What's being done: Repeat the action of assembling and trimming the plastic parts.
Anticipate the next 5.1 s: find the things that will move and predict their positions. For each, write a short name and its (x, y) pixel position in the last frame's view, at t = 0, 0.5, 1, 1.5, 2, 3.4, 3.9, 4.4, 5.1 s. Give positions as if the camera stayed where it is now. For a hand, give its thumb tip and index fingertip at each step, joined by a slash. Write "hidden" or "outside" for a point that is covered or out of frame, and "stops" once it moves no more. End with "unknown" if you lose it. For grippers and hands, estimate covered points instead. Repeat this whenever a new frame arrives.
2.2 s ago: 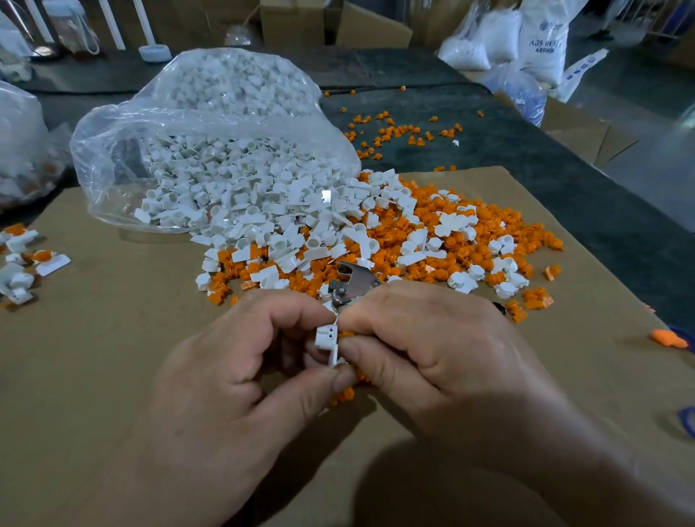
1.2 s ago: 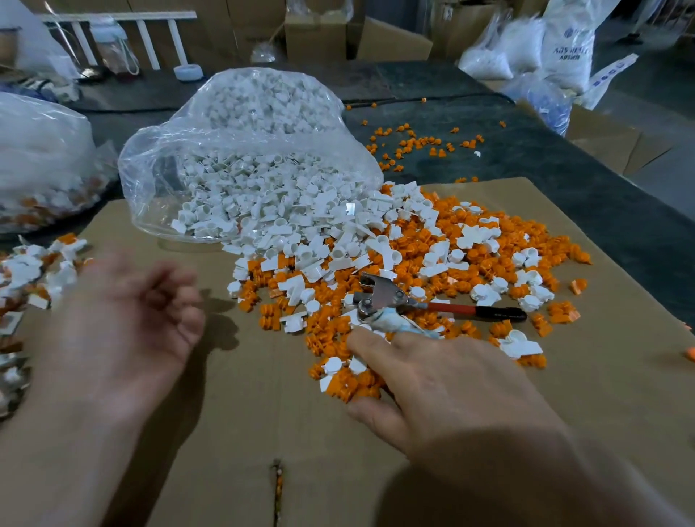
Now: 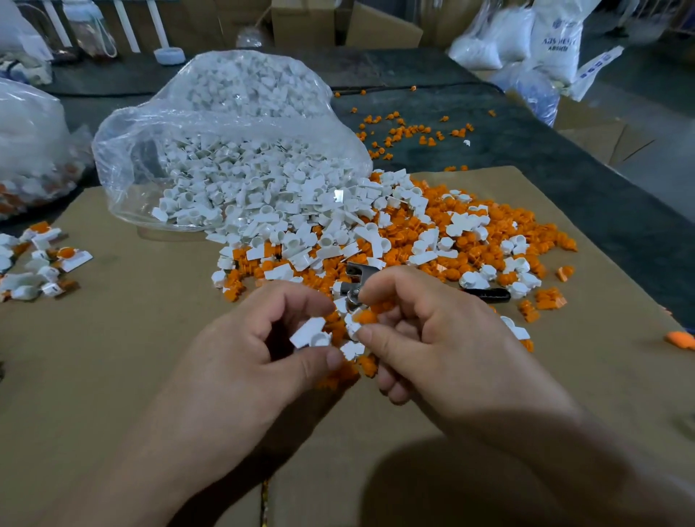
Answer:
red-handled metal pliers: (359, 281) (359, 281) (359, 281) (359, 281) (359, 281) (359, 281) (359, 281) (377, 284) (376, 258)
white plastic housing: (311, 334) (289, 295) (320, 299) (318, 299) (322, 304) (336, 323) (326, 325) (306, 306) (293, 297)
orange plastic insert: (366, 316) (378, 312) (391, 307) (372, 301) (376, 308) (350, 331) (342, 335) (324, 312) (310, 302)
left hand: (337, 361)/(327, 302) (311, 312)/(295, 297) (312, 320)/(318, 281) (324, 325)/(316, 278) (314, 327)/(310, 311) (348, 354)/(343, 313) (349, 358)/(334, 323) (332, 337)/(317, 311) (307, 321)/(301, 299)
right hand: (356, 330)/(353, 306) (384, 287)/(368, 287) (371, 313)/(363, 286) (365, 314)/(358, 282) (370, 317)/(361, 299) (350, 333)/(340, 333) (332, 354)/(319, 351) (402, 327)/(401, 258) (394, 310)/(416, 279)

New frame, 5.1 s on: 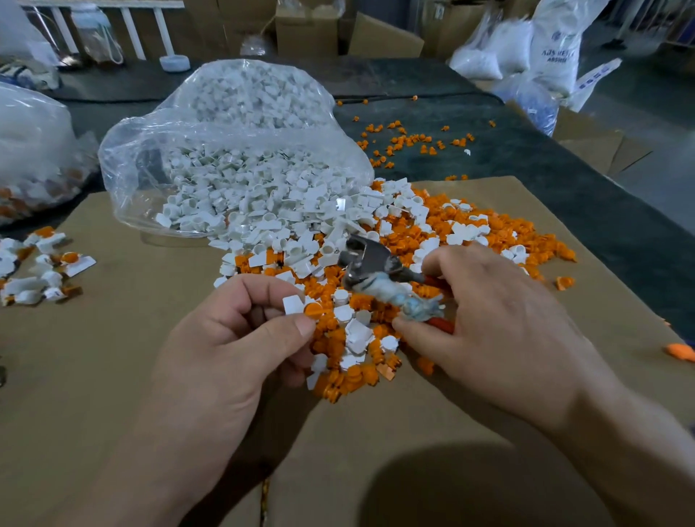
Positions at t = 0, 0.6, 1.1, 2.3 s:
red-handled metal pliers: (378, 267) (362, 311) (364, 312) (365, 327)
left hand: (310, 330)/(304, 307) (310, 330)/(291, 299) (306, 330)/(295, 302) (312, 328)/(302, 305)
right hand: (396, 319)/(417, 289) (406, 358)/(386, 320) (410, 360)/(389, 315) (378, 360)/(409, 365)

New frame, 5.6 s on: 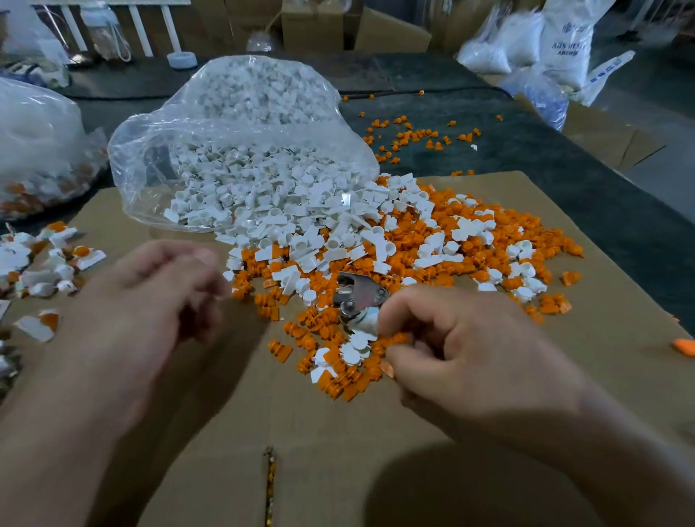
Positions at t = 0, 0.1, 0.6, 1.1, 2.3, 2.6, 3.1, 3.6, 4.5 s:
white plastic housing: hidden hidden hidden hidden hidden hidden hidden (297, 296) (329, 297)
orange plastic insert: (397, 339) (396, 328) (344, 395) (366, 335) (374, 319) (373, 330) (361, 340) (308, 409) (368, 296)
left hand: (202, 251)/(213, 265) (293, 320)/(282, 305) (303, 379)/(298, 368) (331, 361)/(320, 347) (323, 311)/(307, 319) (278, 277)/(273, 262) (241, 305)/(257, 296) (298, 298)/(302, 289) (325, 338)/(320, 318)
right hand: (386, 345)/(374, 342) (389, 337)/(370, 339) (325, 402)/(306, 388) (358, 335)/(336, 321) (363, 330)/(349, 311) (353, 336)/(343, 316) (343, 348)/(333, 332) (310, 394)/(287, 390) (371, 310)/(352, 277)

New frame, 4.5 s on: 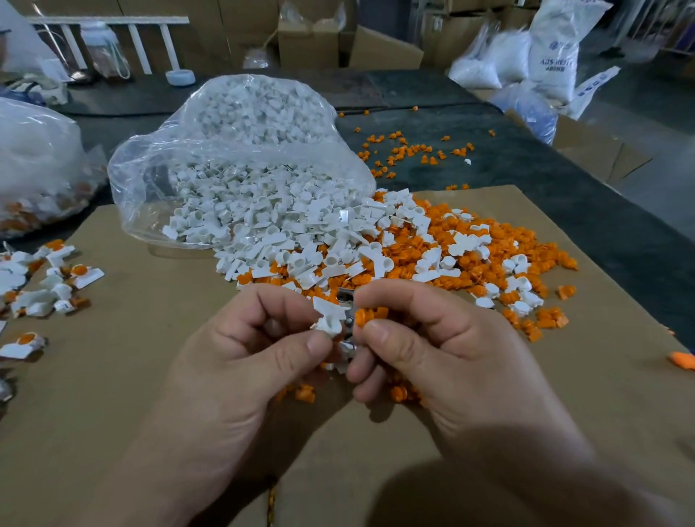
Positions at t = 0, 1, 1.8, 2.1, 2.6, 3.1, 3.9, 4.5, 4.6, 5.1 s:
red-handled metal pliers: (346, 298) (346, 298) (346, 298) (346, 298) (346, 298) (371, 315) (355, 314) (357, 325) (357, 327) (357, 330)
white plastic housing: (329, 317) (334, 330) (344, 337) (346, 331) (319, 327) (300, 315) (283, 301) (299, 312) stops
orange plastic insert: (368, 316) (350, 335) (356, 342) (347, 338) (334, 332) (315, 321) (300, 306) (313, 322) stops
left hand: (325, 358)/(320, 339) (343, 349)/(347, 327) (352, 363)/(351, 337) (357, 372)/(344, 332) (345, 359)/(321, 336) (315, 345)/(304, 330) (326, 344)/(296, 312) (308, 337)/(308, 319) (314, 339)/(307, 324) (307, 320)/(303, 313)
right hand: (371, 330)/(352, 298) (357, 345)/(344, 338) (354, 344)/(341, 345) (358, 359)/(347, 351) (376, 347)/(357, 306) (409, 376)/(406, 294) (408, 360)/(395, 327) (408, 364)/(387, 323) (407, 365)/(389, 332) (414, 366)/(419, 364)

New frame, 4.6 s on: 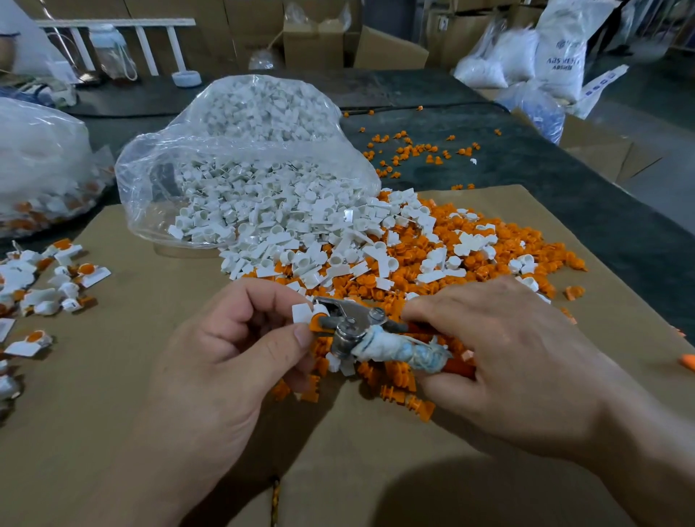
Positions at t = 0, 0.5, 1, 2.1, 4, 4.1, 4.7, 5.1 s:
red-handled metal pliers: (362, 327) (362, 330) (369, 305) stops
white plastic housing: (304, 313) (302, 311) (292, 307) (348, 355) hidden hidden hidden hidden
orange plastic insert: (318, 323) (316, 321) (305, 313) (364, 356) hidden hidden hidden hidden
left hand: (319, 338)/(311, 323) (312, 320)/(308, 313) (300, 334)/(294, 328) (392, 416)/(357, 349) (188, 248)/(197, 263) (281, 337)/(258, 288) (338, 381)/(334, 341) (357, 372)/(352, 351)
right hand: (412, 365)/(394, 332) (420, 366)/(425, 365) (396, 346)/(412, 312) (377, 383)/(362, 354) (362, 382)/(366, 354) (364, 379)/(369, 356) (354, 362)/(363, 357) (364, 357)/(371, 361)

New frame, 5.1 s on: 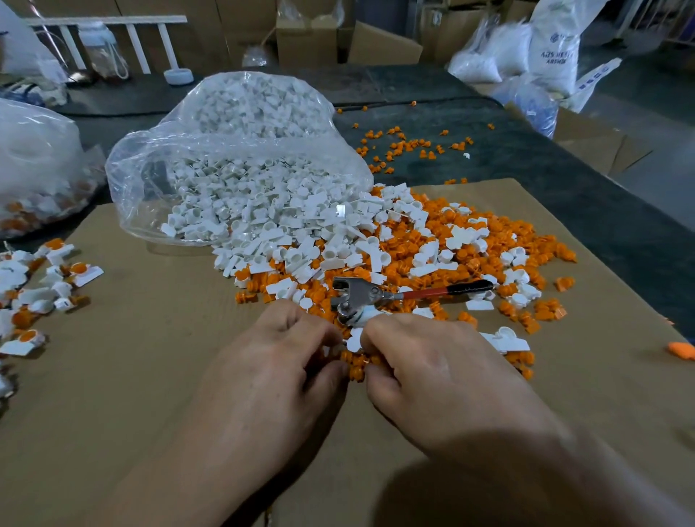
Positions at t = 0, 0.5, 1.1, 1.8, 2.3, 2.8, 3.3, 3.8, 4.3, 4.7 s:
white plastic housing: hidden hidden hidden (318, 335) (348, 318) (325, 312) (332, 317) (330, 321) (336, 327) (334, 328)
orange plastic insert: hidden hidden hidden hidden (367, 315) (381, 306) (371, 311) (355, 321) (349, 334) (348, 337)
left hand: (349, 365)/(345, 344) (357, 363)/(354, 352) (341, 355)/(345, 345) (332, 343)/(343, 317) (351, 337)/(342, 336) (324, 334)/(323, 322) (327, 334)/(331, 305) (335, 333)/(331, 302) (342, 349)/(348, 314) (347, 355)/(349, 323)
right hand: (356, 350)/(363, 353) (362, 347)/(352, 337) (348, 345)/(332, 322) (371, 312)/(355, 301) (371, 309)/(338, 308) (386, 299)/(365, 300) (377, 305)/(359, 319) (360, 324)/(357, 332) (350, 343)/(343, 341) (358, 362)/(345, 357)

